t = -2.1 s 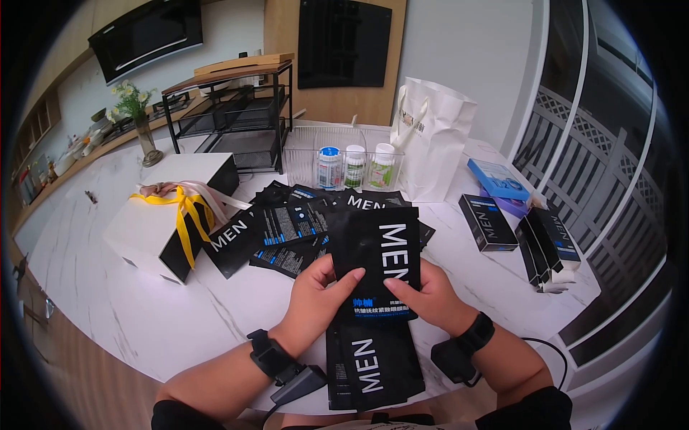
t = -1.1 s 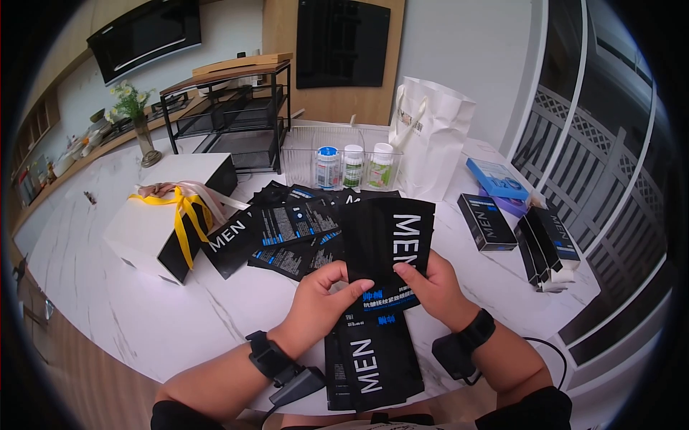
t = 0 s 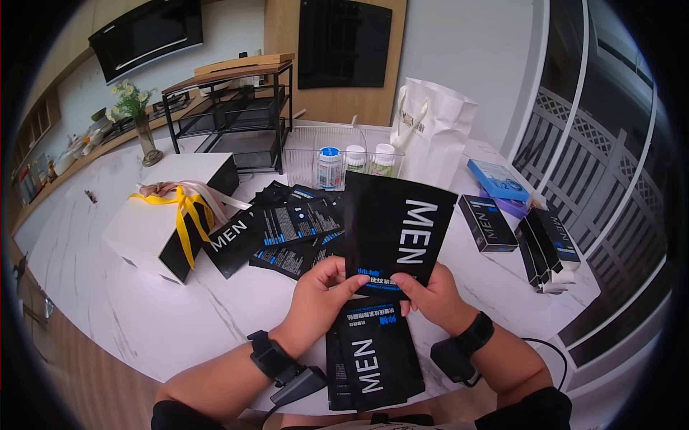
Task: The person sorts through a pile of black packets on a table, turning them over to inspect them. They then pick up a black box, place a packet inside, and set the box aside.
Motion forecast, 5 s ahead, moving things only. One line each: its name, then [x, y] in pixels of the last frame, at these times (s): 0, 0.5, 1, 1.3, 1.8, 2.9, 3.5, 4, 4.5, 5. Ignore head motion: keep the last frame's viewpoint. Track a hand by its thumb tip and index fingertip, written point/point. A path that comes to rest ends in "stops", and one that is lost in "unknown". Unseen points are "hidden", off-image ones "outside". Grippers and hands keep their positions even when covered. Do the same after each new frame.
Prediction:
black MEN face mask packet: [395, 235] [379, 223] [381, 220] [382, 219] [385, 302] [386, 298] [392, 301] [387, 307] [383, 300] [386, 290]
left hand: [364, 279]/[356, 280] [361, 275]/[356, 272] [367, 277]/[360, 273] [362, 276]/[359, 271] [358, 272]/[351, 249] [365, 274]/[363, 276] [370, 280]/[366, 282] [368, 280]/[360, 285] [360, 271]/[357, 273] [367, 277]/[359, 284]
right hand: [395, 277]/[392, 273] [403, 264]/[399, 255] [406, 260]/[401, 254] [407, 261]/[400, 253] [410, 260]/[403, 244] [405, 260]/[401, 262] [411, 259]/[395, 256] [418, 258]/[403, 270] [405, 269]/[393, 261] [401, 273]/[391, 261]

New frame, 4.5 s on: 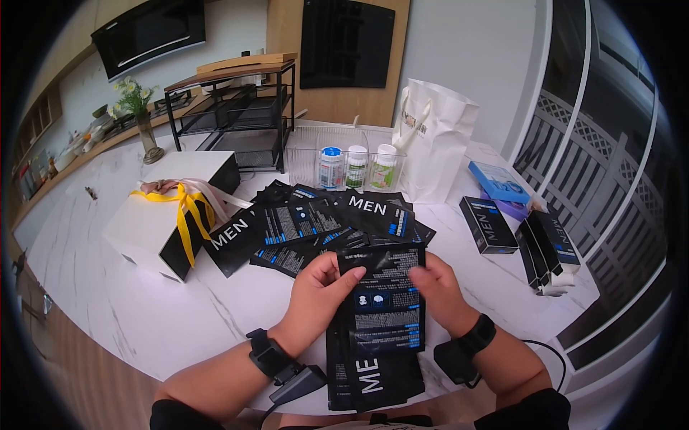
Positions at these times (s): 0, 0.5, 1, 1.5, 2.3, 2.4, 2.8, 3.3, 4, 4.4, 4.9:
black MEN face mask packet: [384, 300] [387, 290] [390, 281] [379, 271] [392, 266] [392, 262] [403, 244] [396, 232] [402, 232] [415, 264] [396, 330]
left hand: [362, 271]/[358, 273] [368, 277]/[360, 284] [371, 282]/[356, 291] [360, 270]/[357, 271] [367, 280]/[353, 289] [369, 279]/[355, 288] [369, 283]/[367, 277] [368, 281]/[367, 264] [378, 296]/[372, 287] [385, 313]/[385, 293] [368, 295]/[367, 279]
right hand: [406, 269]/[394, 262] [403, 273]/[393, 261] [404, 268]/[395, 258] [395, 276]/[387, 266] [399, 277]/[390, 265] [399, 273]/[393, 260] [414, 254]/[406, 241] [407, 264]/[398, 259] [413, 257]/[406, 253] [441, 231]/[442, 207] [388, 285]/[394, 277]

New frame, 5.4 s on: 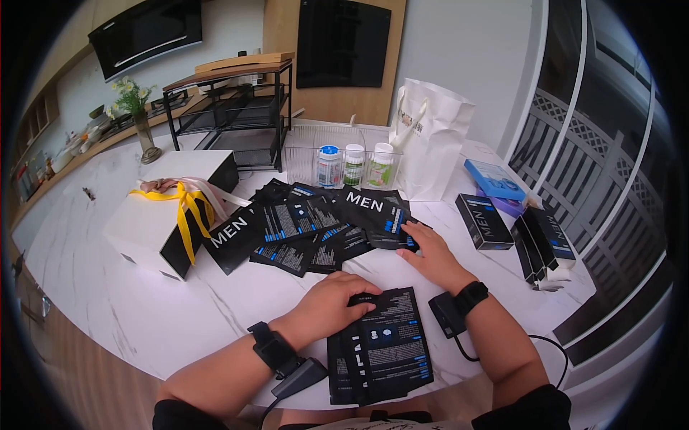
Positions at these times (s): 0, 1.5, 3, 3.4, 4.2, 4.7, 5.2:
black MEN face mask packet: [375, 211] [372, 228] [374, 322] [379, 315] [381, 276] [381, 280] [383, 254]
left hand: [370, 309]/[377, 293] [363, 274]/[360, 247] [357, 266]/[362, 270] [358, 266]/[365, 269] [371, 275]/[371, 267] [369, 276]/[371, 265] [363, 268]/[358, 273]
right hand: [403, 251]/[407, 227] [419, 236]/[416, 226] [394, 275]/[399, 277] [399, 271]/[397, 269] [396, 264]/[395, 261] [398, 269]/[400, 269] [396, 266]/[391, 248]

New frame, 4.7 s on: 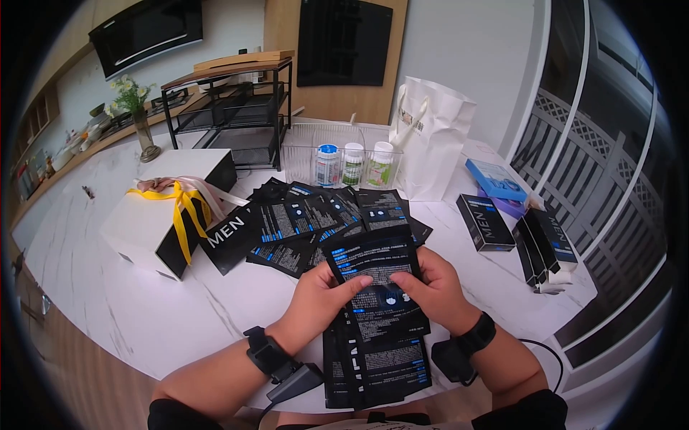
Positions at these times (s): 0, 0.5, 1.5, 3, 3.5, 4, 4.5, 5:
black MEN face mask packet: [378, 283] [381, 256] [384, 246] [391, 211] [393, 211] [371, 309] [382, 306] [383, 307]
left hand: [366, 279]/[368, 268] [360, 270]/[355, 276] [369, 273]/[362, 278] [369, 281]/[355, 286] [363, 276]/[353, 282] [339, 256]/[360, 261] [369, 276]/[371, 268] [363, 274]/[359, 286]
right hand: [396, 272]/[398, 272] [394, 269]/[389, 251] [400, 263]/[397, 244] [402, 260]/[401, 276] [400, 269]/[396, 280] [393, 284]/[389, 266] [409, 249]/[396, 248] [401, 257]/[397, 259]

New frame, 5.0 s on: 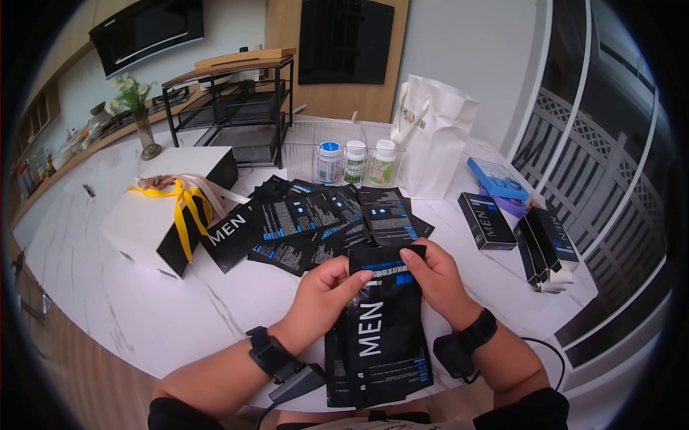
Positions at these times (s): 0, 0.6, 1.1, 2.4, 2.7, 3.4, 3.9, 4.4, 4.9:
black MEN face mask packet: [385, 305] [387, 298] [393, 291] [394, 287] [394, 285] [387, 259] [385, 259] [386, 240] [389, 241]
left hand: [365, 272]/[362, 284] [356, 262]/[357, 270] [362, 266]/[362, 268] [371, 263]/[372, 259] [376, 266]/[376, 261] [371, 264]/[372, 260] [369, 263]/[369, 259] [370, 268]/[368, 262] [375, 268]/[373, 262]
right hand: [404, 255]/[400, 257] [400, 262]/[393, 260] [405, 256]/[399, 258] [405, 254]/[397, 244] [405, 250]/[399, 239] [405, 258]/[399, 245] [405, 259]/[399, 244] [401, 259]/[393, 250] [402, 258]/[393, 252]

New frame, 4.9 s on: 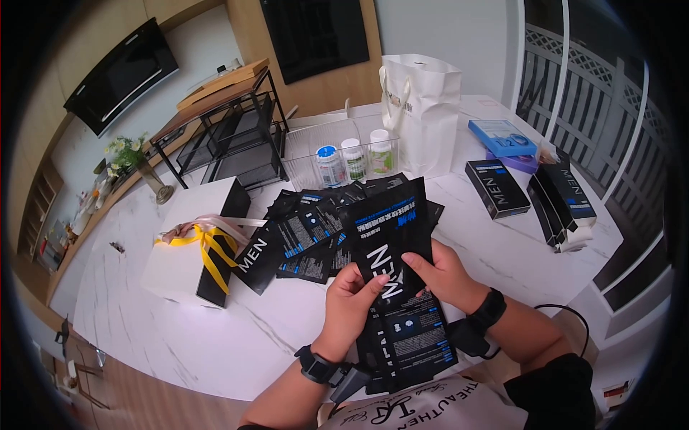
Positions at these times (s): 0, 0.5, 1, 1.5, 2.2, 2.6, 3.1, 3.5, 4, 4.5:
black MEN face mask packet: [392, 244] [398, 231] [396, 240] [406, 221] [423, 225] [421, 244] [422, 286] [423, 288] [428, 274] [425, 275]
black MEN face mask packet: [383, 344] [383, 344] [383, 344] [383, 344] [383, 344] [383, 344] [383, 344] [383, 344] [414, 340] [391, 341]
left hand: [382, 273]/[380, 267] [391, 279]/[386, 271] [393, 283]/[389, 269] [394, 283]/[389, 272] [399, 291]/[400, 282] [336, 253]/[346, 246] [360, 307]/[364, 282] [354, 313]/[363, 287] [380, 299]/[373, 285] [368, 302]/[373, 286]
right hand: [406, 258]/[399, 251] [413, 249]/[406, 242] [409, 260]/[405, 249] [422, 239]/[416, 230] [445, 218]/[439, 211] [437, 224]/[431, 195] [427, 277]/[414, 234] [428, 280]/[411, 263] [428, 266]/[419, 252] [429, 266]/[418, 252]

